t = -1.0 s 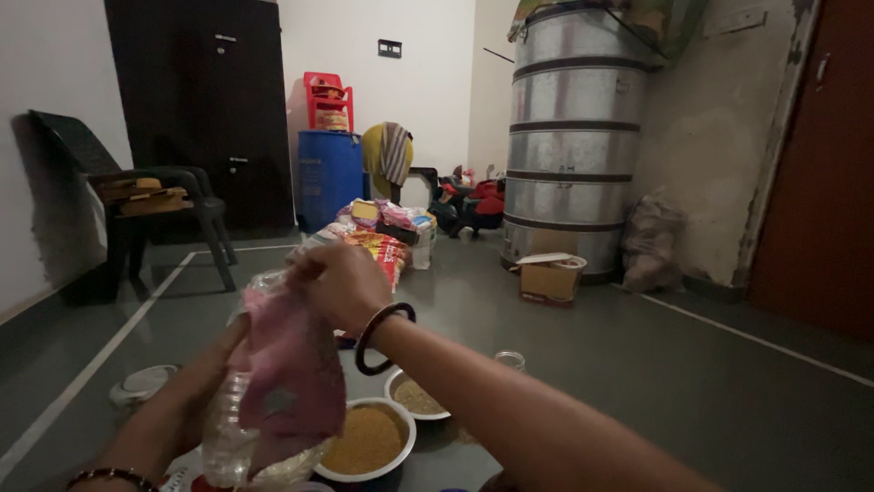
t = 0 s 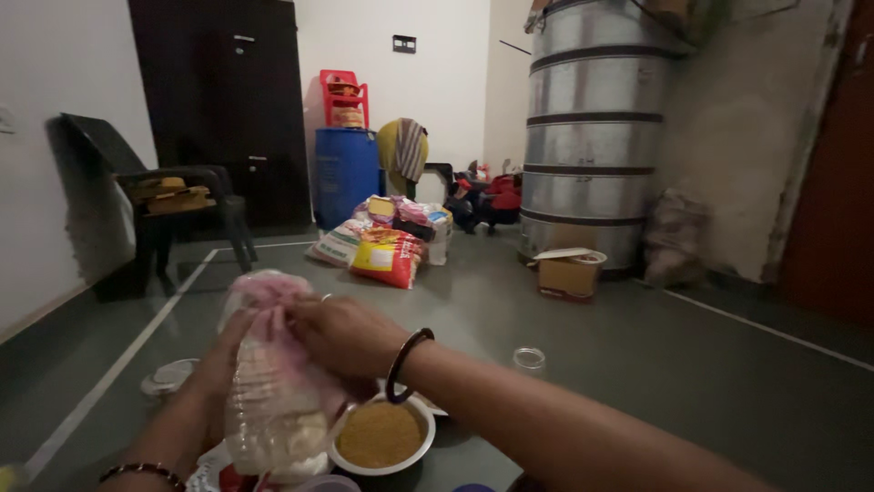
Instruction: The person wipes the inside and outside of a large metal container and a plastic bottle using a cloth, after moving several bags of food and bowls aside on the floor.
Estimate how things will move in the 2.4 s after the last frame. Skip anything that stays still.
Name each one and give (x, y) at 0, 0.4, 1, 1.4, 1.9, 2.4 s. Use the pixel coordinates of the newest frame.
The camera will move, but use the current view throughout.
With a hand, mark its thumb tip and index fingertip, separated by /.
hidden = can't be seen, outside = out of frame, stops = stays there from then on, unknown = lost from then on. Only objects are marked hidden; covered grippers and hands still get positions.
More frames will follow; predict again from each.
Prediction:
clear ribbed plastic bottle: (273, 383) (243, 366) (283, 396) (257, 365) (288, 376) (273, 316)
pink cloth: (284, 328) (258, 352) (313, 313) (261, 329) (312, 287) (313, 272)
left hand: (256, 304)/(293, 336) (238, 307)/(273, 341) (276, 321)/(296, 366) (228, 298)/(263, 327) (273, 309)/(280, 339) (241, 284)/(256, 301)
right hand: (288, 333)/(274, 323) (261, 375)/(238, 365) (309, 284)/(303, 275) (274, 349)/(250, 329) (307, 311)/(314, 279) (263, 340)/(291, 269)

